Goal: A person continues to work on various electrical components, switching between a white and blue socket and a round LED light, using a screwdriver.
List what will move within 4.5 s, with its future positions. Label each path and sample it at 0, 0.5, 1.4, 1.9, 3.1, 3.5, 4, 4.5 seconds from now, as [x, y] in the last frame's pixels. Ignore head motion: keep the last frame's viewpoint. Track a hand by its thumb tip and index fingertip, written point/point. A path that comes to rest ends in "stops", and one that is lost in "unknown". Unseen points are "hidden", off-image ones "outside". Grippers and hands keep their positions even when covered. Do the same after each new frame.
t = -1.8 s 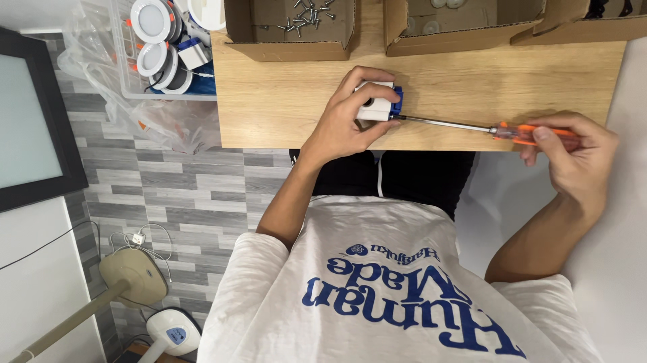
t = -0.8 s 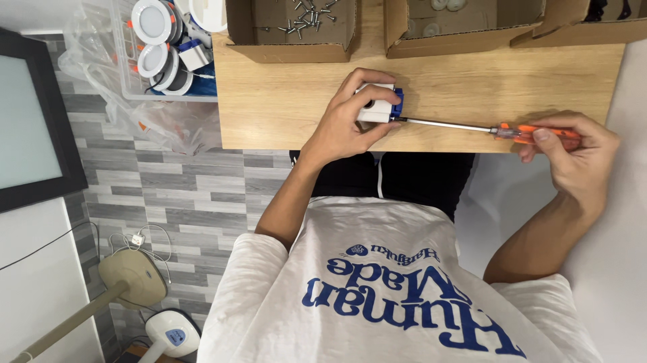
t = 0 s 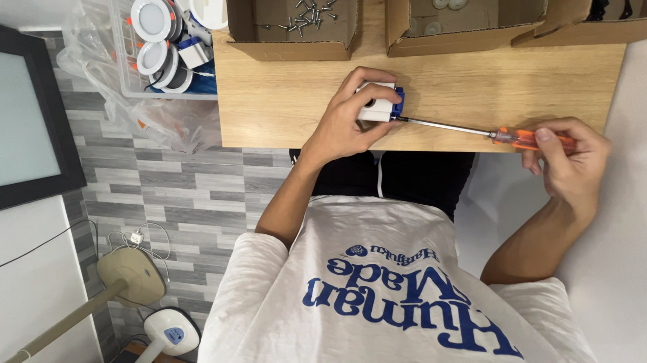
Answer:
orange-handled screwdriver: [499, 135] [500, 133] [508, 135] [558, 108] [543, 121] [522, 129] [511, 128] [513, 128]
left hand: [401, 122]/[398, 102] [401, 121]/[398, 101] [397, 127]/[404, 118] [323, 65]/[321, 68] [392, 117]/[403, 83] [406, 130]/[406, 100] stops
right hand: [539, 128]/[537, 135] [549, 131]/[537, 121] [548, 145]/[560, 144] [599, 128]/[600, 124] [598, 126]/[600, 124] [578, 127]/[582, 130] [568, 125]/[573, 129] [571, 123]/[575, 128]

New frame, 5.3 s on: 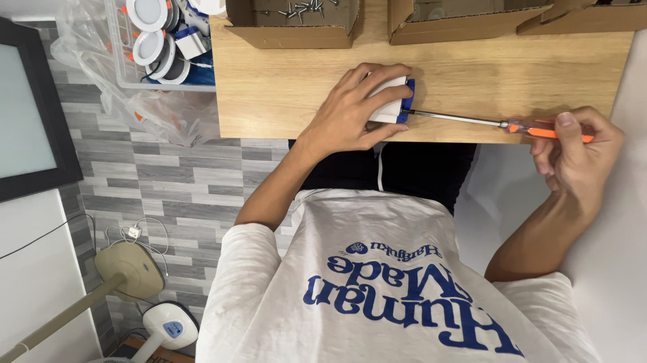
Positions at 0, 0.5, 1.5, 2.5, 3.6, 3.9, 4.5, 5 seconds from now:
orange-handled screwdriver: [510, 125] [507, 121] [507, 125] [507, 129] [503, 137] [508, 129] stops
right hand: [561, 111]/[556, 138] [530, 134]/[550, 130] [557, 131]/[549, 107] [557, 116]/[536, 124] [547, 130]/[539, 137] [534, 140]/[550, 135] [547, 125]/[547, 122] [533, 149]/[568, 123]

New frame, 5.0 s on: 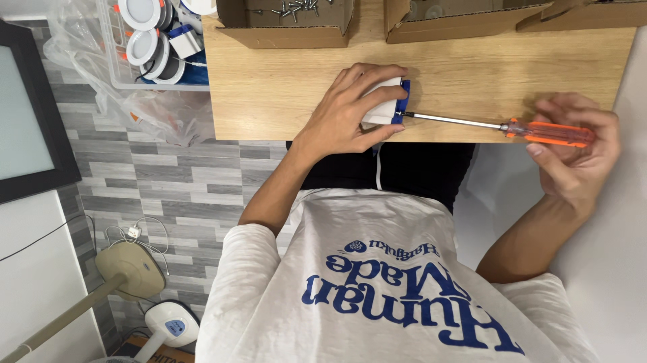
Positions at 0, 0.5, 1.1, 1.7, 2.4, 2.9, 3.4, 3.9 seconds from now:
orange-handled screwdriver: [508, 127] [508, 129] [505, 132] [510, 126] [518, 123] [527, 113] [526, 119] [512, 123]
small metal screw: [399, 113] [399, 113] [398, 113] [417, 109] hidden hidden hidden hidden
left hand: [405, 124]/[404, 97] [405, 123]/[404, 97] [406, 124]/[404, 96] [412, 112]/[418, 105] [292, 9]/outside [392, 127]/[397, 69] [398, 111]/[407, 85] [401, 115]/[408, 96]
right hand: [534, 145]/[570, 119] [538, 144]/[553, 137] [537, 141]/[545, 134] [539, 143]/[553, 141] [550, 139]/[566, 137] [564, 128]/[577, 122] [585, 120]/[582, 119] [568, 119]/[568, 120]

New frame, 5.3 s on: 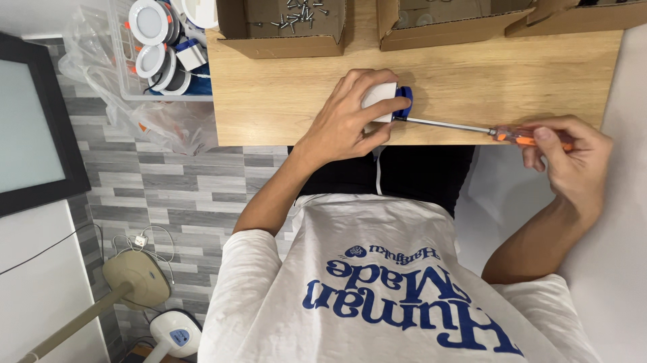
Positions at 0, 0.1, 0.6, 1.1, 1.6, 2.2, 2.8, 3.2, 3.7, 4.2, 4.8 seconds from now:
right hand: [540, 126]/[530, 128] [535, 132]/[537, 125] [533, 142]/[540, 121] [527, 141]/[548, 130] [544, 121]/[528, 130] [527, 143]/[537, 115] [526, 142]/[560, 127] [540, 127]/[536, 131] [529, 141]/[555, 114] [534, 146]/[565, 133] [540, 152]/[558, 142]

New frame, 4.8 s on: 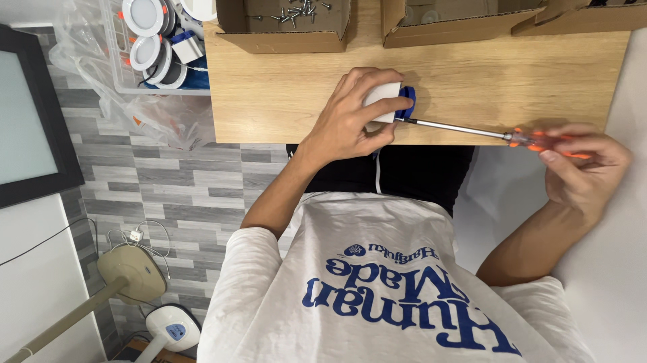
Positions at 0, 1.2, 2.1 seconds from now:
orange-handled screwdriver: [513, 137] [527, 121] [570, 110]
left hand: [391, 118]/[408, 104] [367, 88]/[360, 78] [408, 121]/[407, 75]
right hand: [543, 153]/[561, 143] [556, 137]/[572, 142] [594, 134]/[586, 113]

